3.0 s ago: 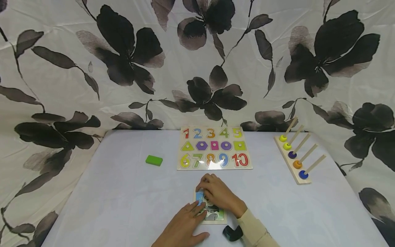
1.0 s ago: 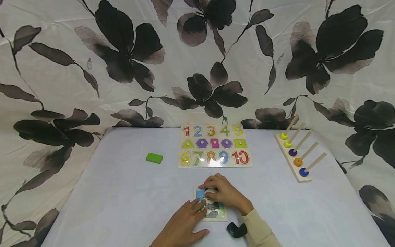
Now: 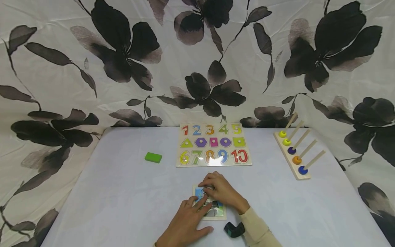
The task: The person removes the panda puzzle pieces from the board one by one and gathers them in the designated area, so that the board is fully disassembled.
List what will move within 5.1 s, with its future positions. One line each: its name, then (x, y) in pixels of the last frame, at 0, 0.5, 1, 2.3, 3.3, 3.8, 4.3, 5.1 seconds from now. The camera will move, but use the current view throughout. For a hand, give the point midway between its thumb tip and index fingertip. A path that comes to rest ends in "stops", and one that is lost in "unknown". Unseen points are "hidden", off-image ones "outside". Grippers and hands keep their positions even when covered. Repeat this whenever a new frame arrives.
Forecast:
blue sky corner puzzle piece: (199, 193) (199, 193) (205, 186) (235, 190) stops
right hand: (195, 187) (195, 187) (203, 180) (224, 182) (199, 190) (201, 188) stops

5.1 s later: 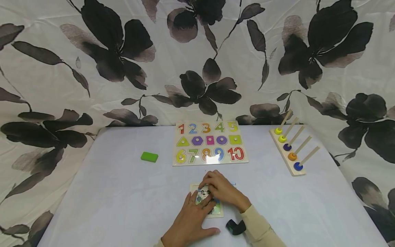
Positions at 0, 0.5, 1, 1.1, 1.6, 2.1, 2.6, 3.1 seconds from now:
panda face puzzle piece: (204, 191) (205, 190) (206, 185) (209, 184) (244, 179) (247, 185) stops
right hand: (199, 186) (198, 186) (201, 181) (204, 179) (238, 175) (242, 179) stops

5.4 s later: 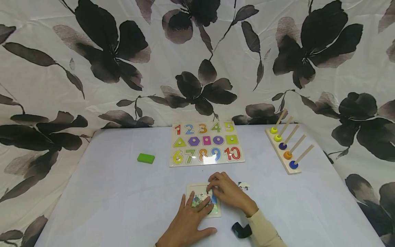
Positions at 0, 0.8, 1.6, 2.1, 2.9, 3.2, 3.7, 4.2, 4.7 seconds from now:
panda ear and sky corner puzzle piece: (213, 192) (211, 189) (212, 188) (241, 179) (259, 186) stops
right hand: (205, 189) (204, 188) (207, 185) (234, 177) (252, 183) (251, 183) (247, 179) (199, 186) (193, 194)

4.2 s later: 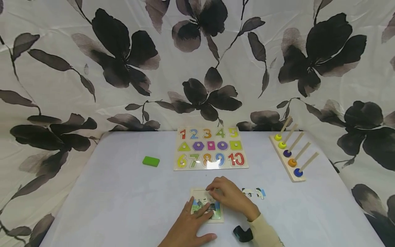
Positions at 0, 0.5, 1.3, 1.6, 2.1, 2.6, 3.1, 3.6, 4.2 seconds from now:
left hand: (210, 222) (209, 222) (209, 222) (209, 222) (209, 222) (209, 222) (208, 222) (200, 225) (199, 227)
right hand: (203, 191) (196, 198) (196, 197) (196, 197) (194, 201) (193, 200) (193, 200) (193, 200) (193, 203)

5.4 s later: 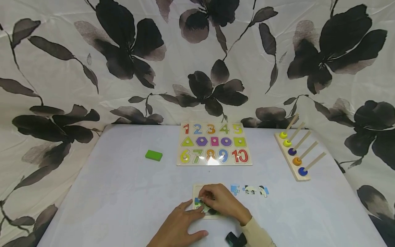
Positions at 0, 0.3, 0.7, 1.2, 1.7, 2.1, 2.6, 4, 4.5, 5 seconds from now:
blue and green bamboo puzzle piece: (199, 201) (199, 200) (199, 199) (199, 199) (200, 199) (201, 197) (232, 192) (237, 202) (237, 202) hidden
right hand: (194, 198) (195, 196) (195, 195) (195, 195) (195, 194) (197, 192) (226, 188) (230, 198) (224, 190) (204, 192)

